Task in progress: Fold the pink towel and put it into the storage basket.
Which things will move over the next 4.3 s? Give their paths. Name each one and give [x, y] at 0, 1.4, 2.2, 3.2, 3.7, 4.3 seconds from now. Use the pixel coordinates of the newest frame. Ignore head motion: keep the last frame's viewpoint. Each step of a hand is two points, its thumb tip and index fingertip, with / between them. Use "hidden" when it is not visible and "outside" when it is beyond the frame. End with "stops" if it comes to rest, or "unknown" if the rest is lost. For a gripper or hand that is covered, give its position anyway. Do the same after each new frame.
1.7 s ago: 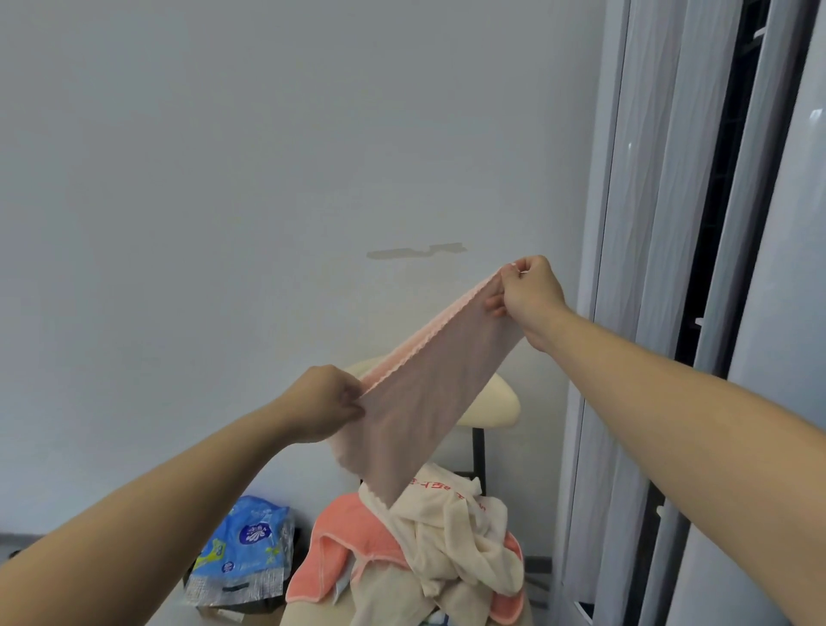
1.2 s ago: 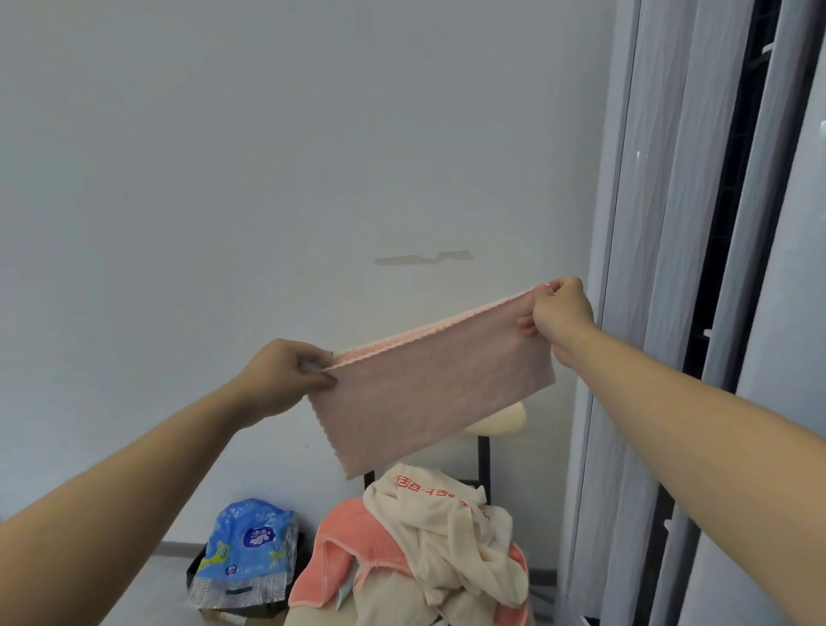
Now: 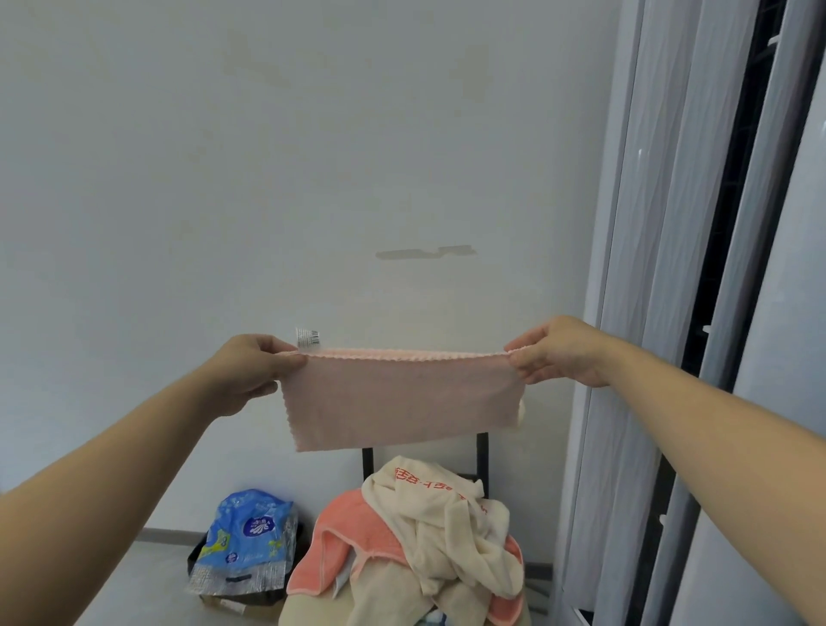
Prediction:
pink towel: [405, 398] [407, 442] [413, 459] [399, 471] [377, 456] [384, 460]
left hand: [301, 360]/[297, 364] [318, 403]/[310, 406] [341, 391]/[351, 399] [408, 363]/[404, 360] [367, 381]/[382, 350] [322, 404]/[342, 378]
right hand: [512, 365]/[510, 355] [507, 396]/[513, 400] [467, 384]/[449, 386] [390, 395]/[410, 389] [412, 448]/[439, 435] [414, 437]/[452, 424]

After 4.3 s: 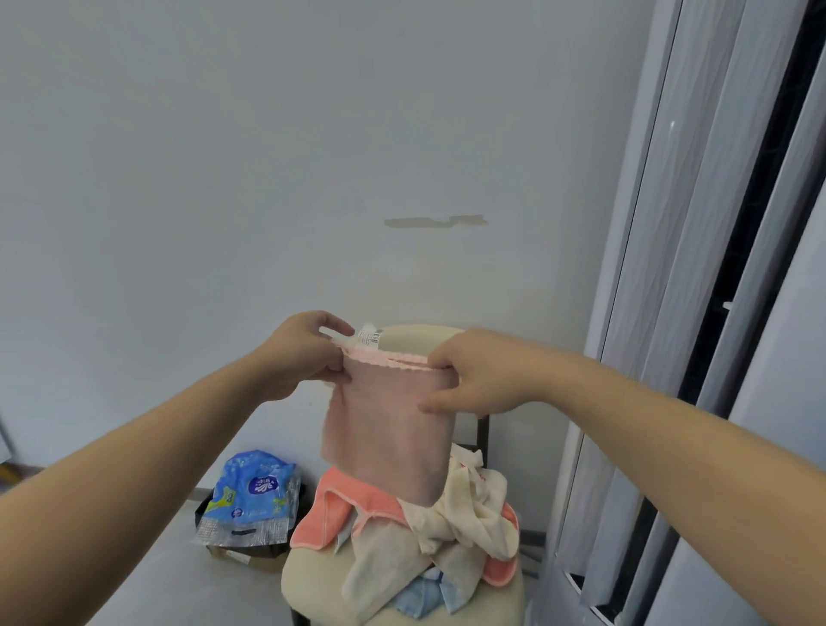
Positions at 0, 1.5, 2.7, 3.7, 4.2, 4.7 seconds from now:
pink towel: [390, 423] [411, 422] [430, 413] [434, 355] [433, 422] [442, 429]
left hand: [329, 367]/[350, 342] [411, 379]/[413, 377] [386, 409]/[392, 414] [358, 371]/[379, 353] [390, 428]/[403, 403] [398, 425]/[415, 413]
right hand: [422, 401]/[461, 390] [451, 433]/[450, 419] [460, 401]/[456, 415] [490, 375]/[488, 357] [468, 422]/[467, 401] [473, 436]/[466, 422]

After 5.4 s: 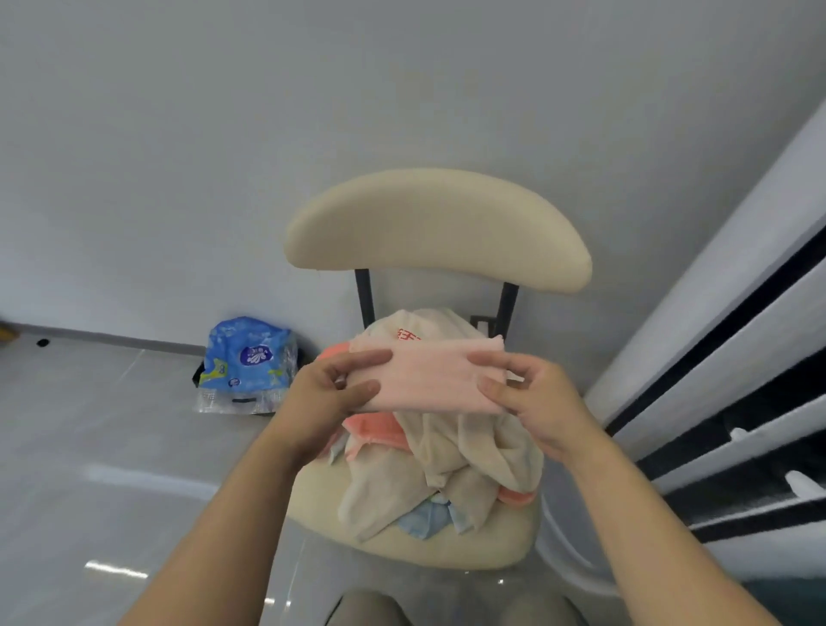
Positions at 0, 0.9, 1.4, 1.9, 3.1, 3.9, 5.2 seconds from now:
pink towel: [427, 376] hidden hidden outside outside outside outside

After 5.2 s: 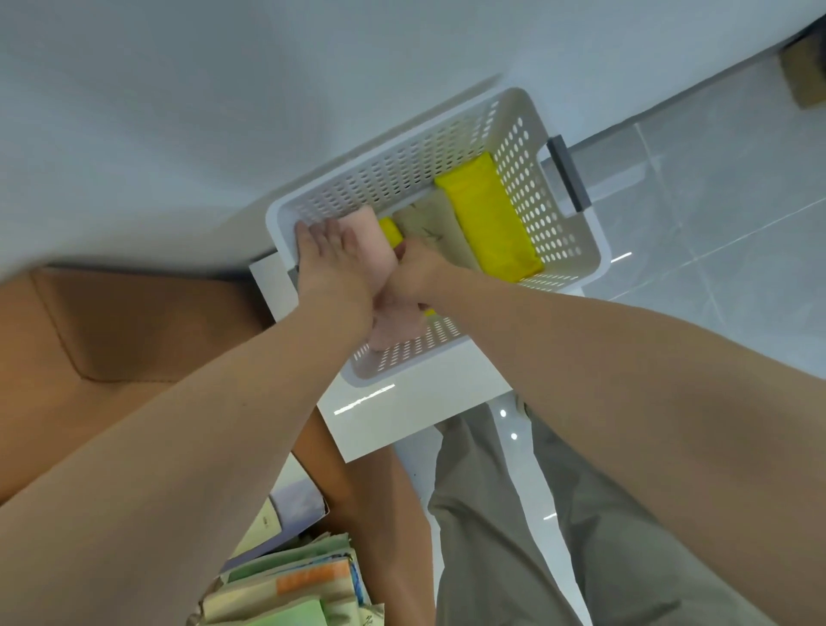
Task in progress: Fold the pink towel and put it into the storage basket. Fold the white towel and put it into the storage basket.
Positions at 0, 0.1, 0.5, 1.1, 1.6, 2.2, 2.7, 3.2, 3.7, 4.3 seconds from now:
pink towel: [379, 268] [382, 271] [387, 268] [392, 273] [546, 418] hidden hidden hidden hidden hidden
left hand: [364, 304]/[338, 225] [367, 309]/[343, 228] [376, 297]/[361, 229] [381, 327]/[360, 238] [740, 219]/[652, 256] unknown
right hand: [366, 299]/[394, 257] [380, 324]/[404, 276] [405, 326]/[418, 300] [427, 303]/[430, 293] outside unknown

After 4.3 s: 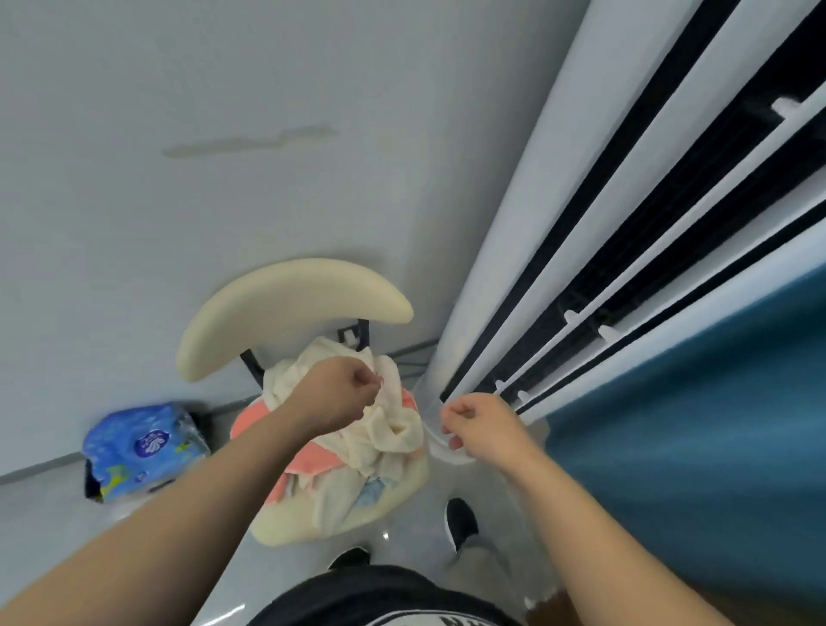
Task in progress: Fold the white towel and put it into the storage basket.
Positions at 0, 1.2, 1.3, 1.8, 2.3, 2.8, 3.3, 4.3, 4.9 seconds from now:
white towel with red lettering: [379, 416] [377, 424] [381, 415] [401, 428] [375, 401] [349, 372] [361, 403] [404, 405] [399, 391]
left hand: [370, 388]/[374, 396] [396, 487]/[400, 480] [410, 484]/[410, 473] [408, 465]/[397, 461] [315, 449]/[312, 458] [222, 470]/[228, 477] [272, 463]/[284, 450] [433, 480]/[392, 448] [415, 459]/[404, 453]
right hand: [443, 415]/[440, 428] [396, 428]/[401, 426] [405, 413]/[410, 414] [441, 395]/[452, 395] [464, 357]/[464, 355] [464, 332]/[438, 320] [417, 350]/[443, 361] [427, 338]/[429, 346] [429, 335]/[427, 337]

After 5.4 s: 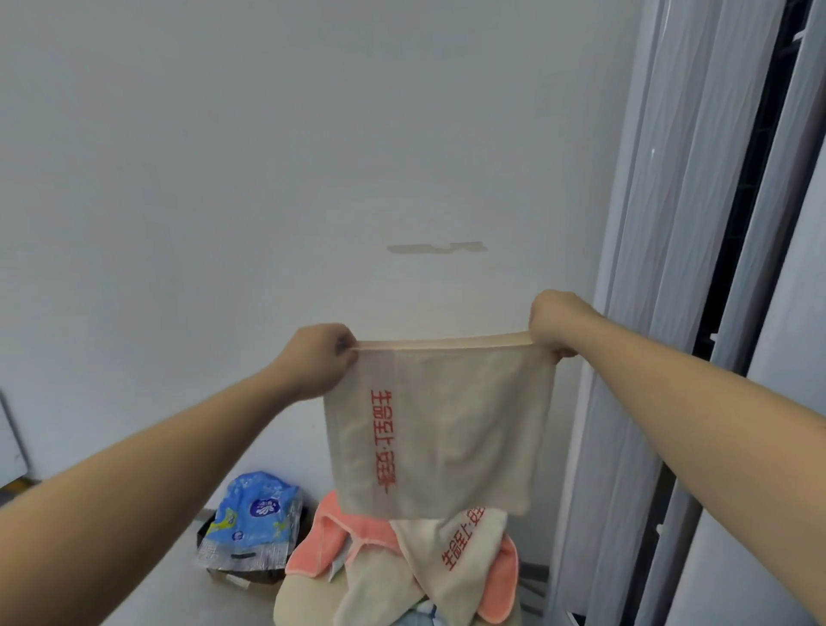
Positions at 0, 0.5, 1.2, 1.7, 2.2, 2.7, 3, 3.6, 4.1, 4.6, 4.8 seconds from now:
white towel with red lettering: [439, 428] [408, 457] [417, 459] [380, 452] [388, 464] [422, 431] [423, 413] [444, 428] [429, 420] [417, 463] [411, 470]
left hand: [352, 350]/[352, 351] [318, 339]/[325, 344] [355, 328]/[354, 313] [391, 335]/[369, 313] [393, 343]/[369, 322] [371, 393]/[386, 355] [338, 380]/[356, 358] [321, 372]/[341, 371] [316, 359]/[327, 360] [298, 351]/[308, 362] [294, 368]/[307, 377]
right hand: [553, 348]/[545, 348] [541, 365]/[517, 373] [542, 416]/[545, 404] [398, 330]/[398, 318] [396, 325]/[401, 329] [482, 256]/[481, 264] [525, 274]/[512, 264] [527, 296]/[518, 284] [541, 326]/[528, 317] [528, 358]/[532, 362] [531, 375]/[530, 378]

